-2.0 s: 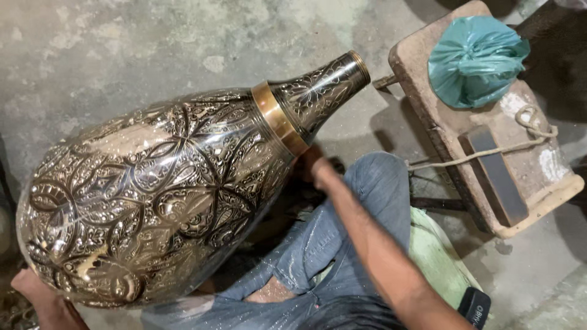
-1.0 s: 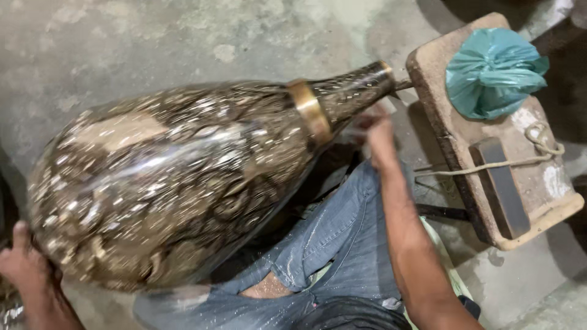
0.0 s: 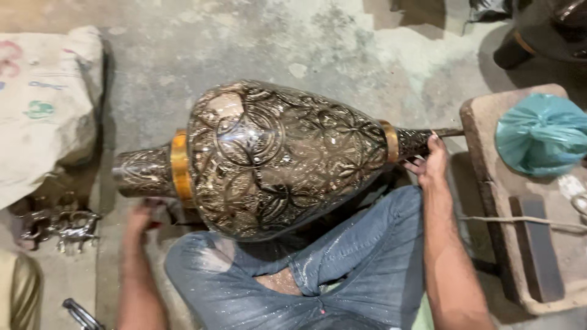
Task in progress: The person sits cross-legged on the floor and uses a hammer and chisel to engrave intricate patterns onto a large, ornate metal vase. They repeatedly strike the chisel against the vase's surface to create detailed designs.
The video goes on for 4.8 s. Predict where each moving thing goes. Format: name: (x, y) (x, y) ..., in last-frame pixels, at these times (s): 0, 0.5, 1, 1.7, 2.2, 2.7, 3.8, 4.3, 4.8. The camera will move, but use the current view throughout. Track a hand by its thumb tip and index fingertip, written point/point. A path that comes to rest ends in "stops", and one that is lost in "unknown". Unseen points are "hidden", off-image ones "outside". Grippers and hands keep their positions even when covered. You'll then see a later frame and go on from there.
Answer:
small metal chisel: hidden hidden hidden (155, 288) (155, 302) (155, 318) (279, 173) (279, 171) (265, 176)
wooden mallet stick: hidden hidden hidden hidden hidden hidden (389, 169) (392, 144) (336, 155)
left hand: (156, 184)/(155, 182) (206, 190)/(199, 187) (200, 194)/(206, 182) (161, 281)/(147, 272) (209, 310)/(203, 305) (162, 308)/(151, 299) (271, 181)/(281, 159) (260, 186)/(279, 156) (270, 180)/(269, 166)
right hand: (434, 127)/(428, 121) (436, 123)/(429, 118) (431, 111)/(427, 105) (444, 222)/(447, 220) (407, 260)/(416, 248) (409, 273)/(422, 264) (407, 223)/(412, 199) (395, 193)/(394, 187) (396, 191)/(404, 186)

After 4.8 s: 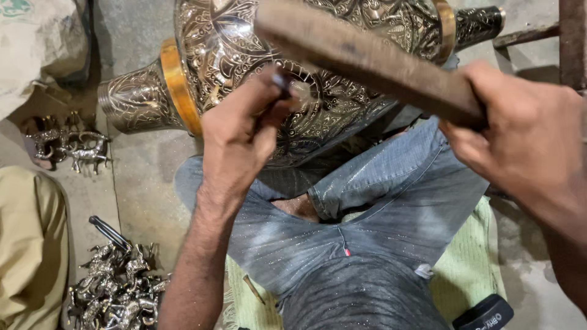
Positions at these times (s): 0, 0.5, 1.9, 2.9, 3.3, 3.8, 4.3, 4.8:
small metal chisel: (283, 86) (281, 101) hidden (296, 107) (292, 100) (267, 93) stops
wooden mallet stick: (371, 64) (344, 67) (314, 102) (370, 56) (472, 78) (375, 74) (316, 65) (338, 70)
left hand: (288, 93)/(288, 71) (284, 100)/(278, 84) (272, 114)/(277, 97) (278, 111)/(295, 89) (291, 111)/(291, 90) (268, 103)/(274, 83) (269, 100)/(270, 83) (269, 105)/(265, 105)
right hand: (446, 109)/(458, 102) (420, 107)/(426, 88) (416, 107)/(413, 96) (422, 105)/(423, 86) (427, 116)/(428, 111) (439, 126)/(449, 99) (438, 111)/(441, 86) (447, 121)/(439, 96)

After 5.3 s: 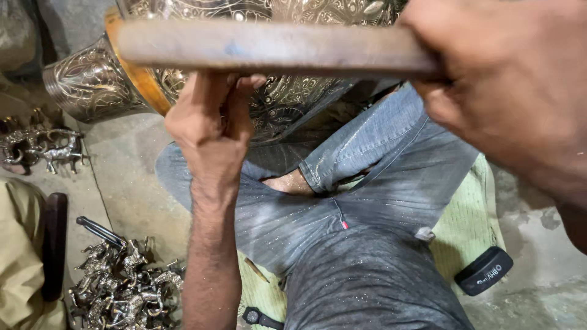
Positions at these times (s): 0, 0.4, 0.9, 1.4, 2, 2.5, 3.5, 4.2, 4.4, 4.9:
small metal chisel: (233, 73) (232, 78) (229, 85) (231, 83) (233, 81) (136, 75) (255, 61) (262, 114) (269, 116) (262, 41)
wooden mallet stick: (280, 49) (273, 62) (240, 40) (210, 32) (267, 50) (464, 55) outside (287, 58) (278, 54) outside
left hand: (241, 70)/(240, 65) (242, 79)/(239, 77) (239, 74)/(240, 66) (240, 90)/(234, 83) (228, 89)/(227, 75) (159, 84)/(130, 60) (269, 61)/(248, 39) (273, 99)/(263, 93) (276, 90)/(273, 90) (270, 47)/(252, 18)
right hand: (413, 67)/(402, 32) (389, 86)/(397, 44) (396, 84)/(408, 56) (364, 81)/(372, 59) (368, 79)/(371, 46) (429, 98)/(441, 91) outside (409, 17)/outside (411, 13)/outside outside

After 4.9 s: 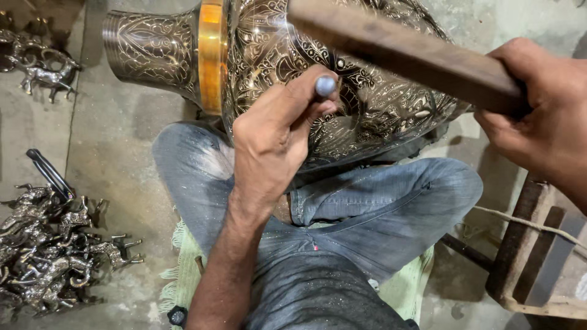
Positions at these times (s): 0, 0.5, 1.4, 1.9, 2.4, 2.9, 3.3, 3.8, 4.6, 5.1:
small metal chisel: (324, 90) (330, 83) (312, 86) (356, 82) (353, 116) (341, 116) (340, 119) (337, 118) (336, 116) (346, 118)
wooden mallet stick: (408, 57) (449, 62) (359, 70) (416, 130) (386, 147) (441, 135) (404, 139) (402, 138) (387, 129) (443, 142)
left hand: (326, 95)/(328, 71) (311, 105)/(328, 73) (300, 96)/(316, 77) (338, 95)/(362, 82) (322, 117)/(358, 105) (323, 125)/(342, 111) (318, 128)/(340, 115) (318, 131)/(333, 113) (321, 125)/(338, 111) (327, 124)/(341, 114)
right hand: (480, 105)/(491, 88) (493, 111)/(493, 82) (458, 111)/(471, 98) (400, 182)/(409, 166) (407, 190)/(419, 166) (409, 190)/(423, 169) (401, 188)/(414, 171) (403, 184)/(410, 173) (399, 178)/(409, 167) (391, 184)/(401, 174)

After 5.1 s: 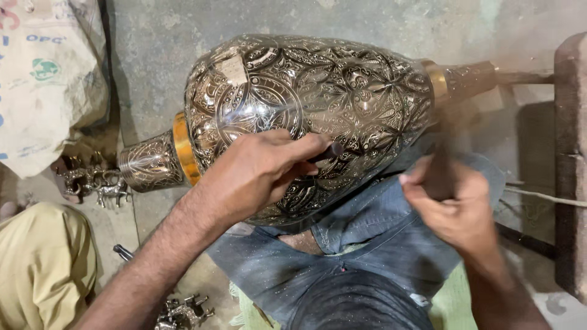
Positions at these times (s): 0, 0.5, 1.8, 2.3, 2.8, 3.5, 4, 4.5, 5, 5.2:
wooden mallet stick: (449, 133) (388, 145) (470, 119) (422, 158) (396, 131) (452, 136) (502, 119) (364, 144) (381, 140) (366, 149)
right hand: (408, 190)/(415, 178) (404, 179)/(413, 172) (414, 174)/(421, 169) (407, 176)/(416, 168) (411, 180)/(420, 173) (398, 177)/(412, 170) (396, 184)/(409, 185) (391, 185)/(401, 173) (400, 182)/(412, 180) (388, 191)/(399, 185)

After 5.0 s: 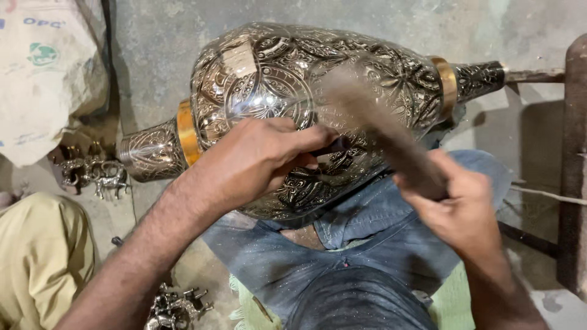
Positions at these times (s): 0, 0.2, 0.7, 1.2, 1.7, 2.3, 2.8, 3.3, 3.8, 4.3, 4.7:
small metal chisel: (330, 147) (325, 150) (325, 150) (260, 151) (259, 189) (260, 185) (260, 194) (263, 158) (273, 205) (199, 213) (160, 217)
wooden mallet stick: (387, 136) (372, 145) (379, 153) (390, 132) (261, 142) (286, 138) (297, 150) (251, 215) (297, 170) (282, 148) (401, 85)
left hand: (309, 153)/(330, 145) (309, 156)/(329, 145) (301, 159)/(319, 149) (281, 152)/(267, 140) (268, 159)/(257, 152) (269, 165)/(267, 165) (275, 165)/(258, 155) (292, 177)/(285, 164) (295, 180)/(277, 163) (274, 163)/(263, 156) (171, 212)/(151, 210)
right hand: (404, 179)/(417, 177) (393, 187)/(404, 182) (399, 191)/(414, 178) (427, 174)/(432, 158) (426, 131)/(418, 104) (438, 132)/(419, 99) (422, 130)/(412, 102) (434, 147)/(413, 111) (417, 144)/(397, 115) (404, 117)/(397, 104) (463, 117)/(467, 92)

